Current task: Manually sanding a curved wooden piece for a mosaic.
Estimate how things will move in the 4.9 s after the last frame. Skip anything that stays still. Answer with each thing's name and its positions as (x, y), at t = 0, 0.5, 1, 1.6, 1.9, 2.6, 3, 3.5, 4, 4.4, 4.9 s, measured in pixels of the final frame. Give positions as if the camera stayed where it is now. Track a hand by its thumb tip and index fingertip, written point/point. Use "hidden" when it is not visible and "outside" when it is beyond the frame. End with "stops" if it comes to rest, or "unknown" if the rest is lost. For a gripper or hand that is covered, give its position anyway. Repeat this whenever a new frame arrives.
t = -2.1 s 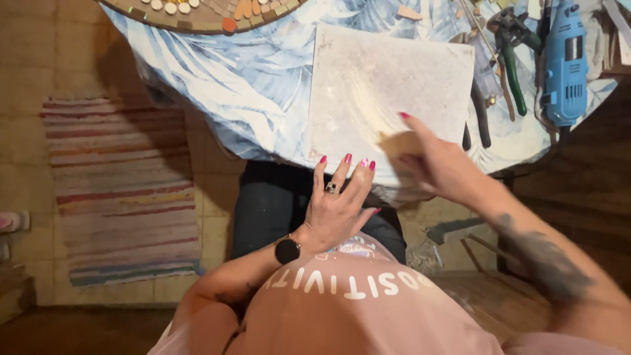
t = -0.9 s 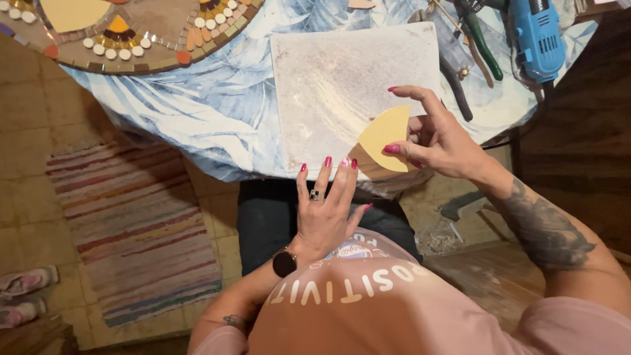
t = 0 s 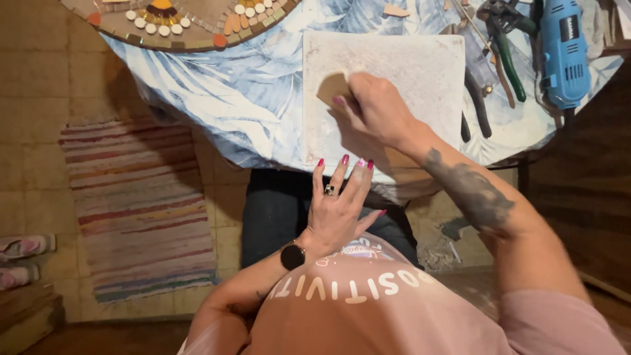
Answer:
yellow curved triangular mosaic piece: (333, 90) (346, 100) (383, 138) (430, 142) (325, 55) (335, 90) (423, 158) (413, 153) (405, 154) (369, 125) (427, 162)
left hand: (380, 204)/(370, 167) (382, 204)/(370, 167) (383, 199)/(367, 165) (379, 205)/(367, 161) (376, 202)/(370, 165) (377, 200)/(369, 165) (373, 201)/(366, 168) (381, 194)/(367, 153) (378, 194)/(368, 155) (378, 212)/(368, 166) (372, 212)/(367, 167)
right hand: (338, 102)/(352, 96) (342, 112)/(359, 104) (381, 145)/(397, 142) (452, 159)/(452, 155) (323, 69)/(336, 63) (338, 104)/(350, 95) (431, 172)/(438, 156) (416, 159)/(422, 164) (406, 161)/(415, 167) (366, 136)/(386, 130) (442, 175)/(453, 161)

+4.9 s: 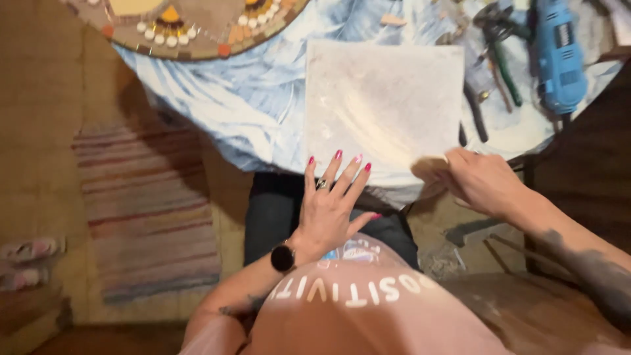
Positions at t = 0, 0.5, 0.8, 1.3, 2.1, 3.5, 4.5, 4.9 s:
yellow curved triangular mosaic piece: (429, 167) (427, 168) (414, 168) (369, 160) (340, 168) (380, 132) (369, 124) (368, 112)
left hand: (374, 213)/(369, 169) (404, 207)/(405, 156) (393, 169)/(400, 160) (352, 166)/(354, 167) (323, 177)/(326, 178) (379, 203)/(378, 171) (363, 172)/(371, 163) (359, 162)/(368, 155)
right hand: (444, 179)/(454, 166) (428, 164)/(449, 173) (412, 166)/(432, 175) (361, 211)/(388, 166) (374, 170)/(370, 167) (385, 147)/(393, 121) (386, 146)/(382, 121) (382, 140)/(368, 111)

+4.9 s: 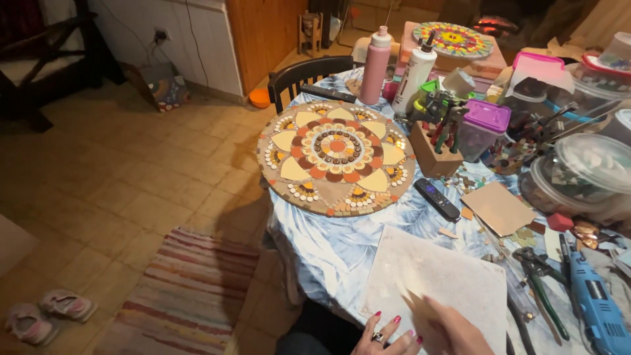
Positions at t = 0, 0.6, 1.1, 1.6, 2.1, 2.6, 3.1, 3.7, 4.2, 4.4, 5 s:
yellow curved triangular mosaic piece: (420, 304) (413, 289) (400, 255) (423, 300) (466, 331) (498, 294) (453, 331) (409, 247) (435, 311) (400, 247) (412, 280)
left hand: (408, 343)/(417, 338) (408, 342)/(412, 333) (410, 339)/(409, 327) (413, 346)/(415, 340) outside/(429, 331) outside/(438, 341) outside/(432, 339) outside/(426, 338) outside/(427, 337) outside/(428, 339) outside/(427, 339)
right hand: (430, 334)/(420, 302) (429, 298)/(420, 292) (404, 275)/(404, 252) (425, 321)/(428, 300) outside/(472, 324) (502, 310)/(508, 278) (469, 346)/(461, 324) (408, 259)/(412, 244) (435, 321)/(433, 308) (398, 261)/(400, 253) (410, 286)/(410, 279)

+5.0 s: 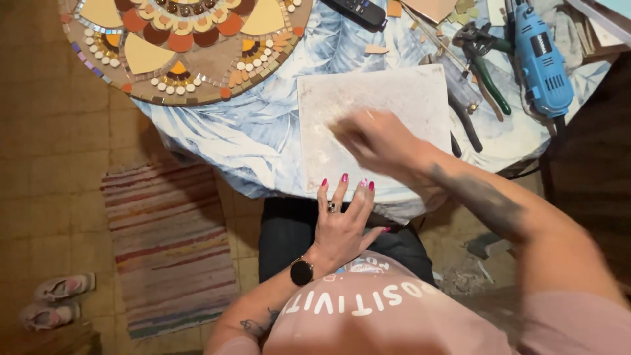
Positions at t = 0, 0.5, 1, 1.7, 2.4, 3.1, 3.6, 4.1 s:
yellow curved triangular mosaic piece: (340, 129) (406, 172) (367, 155) (381, 157) (423, 163) (343, 144) (397, 169) (326, 104)
right hand: (340, 137)/(338, 129) (411, 183)/(404, 168) (372, 163)/(368, 156) (385, 167)/(387, 162) (422, 171)/(419, 152) (354, 153)/(343, 140) (415, 182)/(395, 161) (335, 119)/(328, 108)

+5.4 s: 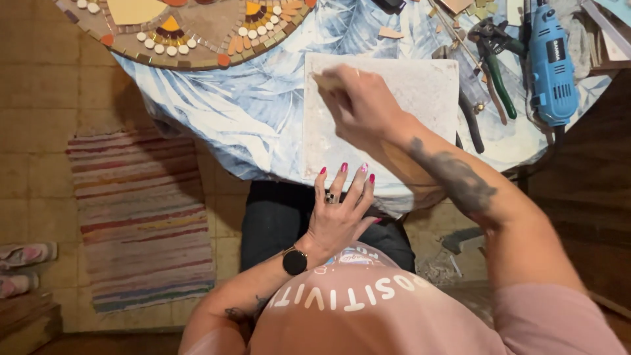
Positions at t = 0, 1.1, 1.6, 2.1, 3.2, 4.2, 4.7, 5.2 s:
yellow curved triangular mosaic piece: (324, 82) (441, 175) (441, 165) (336, 107) (394, 158) (452, 153) (432, 164) (318, 76)
right hand: (338, 105)/(328, 86) (466, 183)/(443, 164) (438, 170)/(438, 143) (344, 121)/(339, 106) (412, 171)/(393, 152) (466, 168)/(458, 156) (426, 165)/(427, 143) (322, 84)/(325, 80)

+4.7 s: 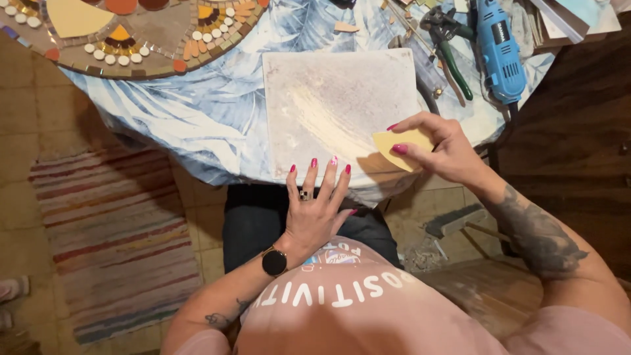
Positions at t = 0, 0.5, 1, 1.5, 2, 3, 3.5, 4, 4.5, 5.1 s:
yellow curved triangular mosaic piece: (400, 148) (282, 75) (413, 156) (398, 158) (397, 157) (366, 149) (292, 89) (315, 109) (404, 164) (408, 150)
right hand: (395, 150)/(393, 129) (287, 83)/(289, 79) (422, 163)/(418, 153) (396, 148)/(395, 139) (398, 147)/(395, 140) (381, 158)/(364, 146) (302, 106)/(295, 93) (322, 125)/(317, 112) (422, 162)/(402, 153) (402, 157)/(406, 132)

